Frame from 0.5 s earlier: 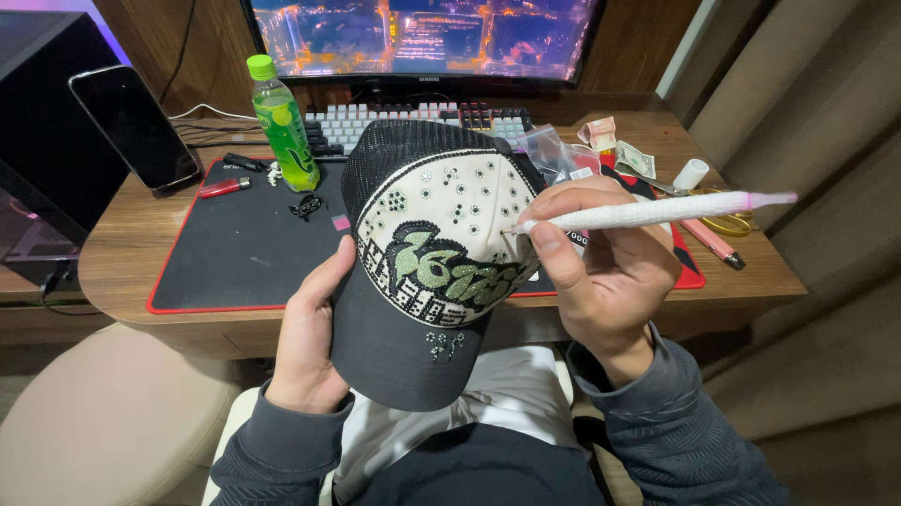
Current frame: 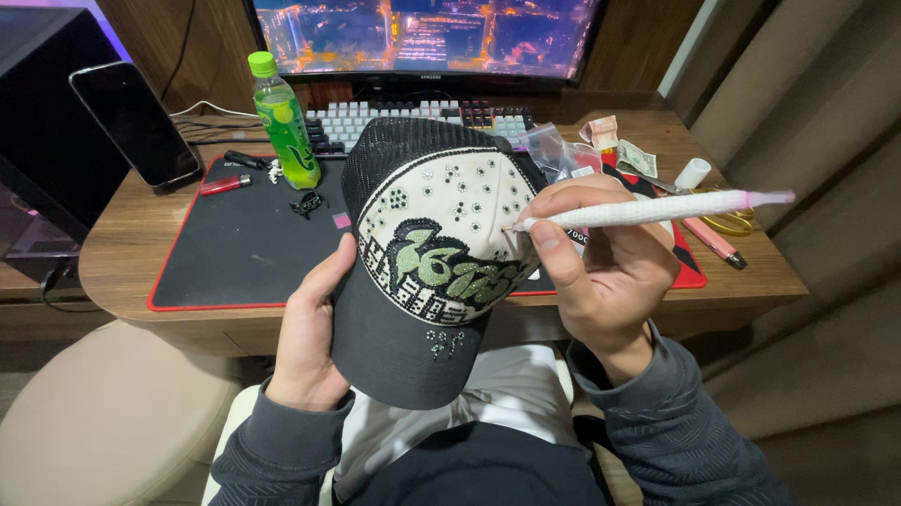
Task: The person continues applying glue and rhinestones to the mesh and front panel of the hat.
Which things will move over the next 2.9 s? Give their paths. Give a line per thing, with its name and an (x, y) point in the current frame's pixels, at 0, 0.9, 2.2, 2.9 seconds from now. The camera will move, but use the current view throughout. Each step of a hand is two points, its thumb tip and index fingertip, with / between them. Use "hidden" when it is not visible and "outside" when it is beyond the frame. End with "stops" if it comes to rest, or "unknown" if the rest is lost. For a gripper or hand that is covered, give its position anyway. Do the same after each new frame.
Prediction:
black and white rhinestone cap: (429, 252) (261, 179) (285, 185) (286, 187)
white rhinestone picker pen with pink end: (648, 211) (456, 199) (442, 198) (443, 196)
left hand: (351, 243)/(380, 233) (168, 204)/(198, 183) (189, 209)/(211, 189) (191, 209)/(212, 187)
right hand: (544, 217)/(544, 215) (430, 225)/(432, 228) (423, 222)/(424, 223) (423, 222)/(425, 224)

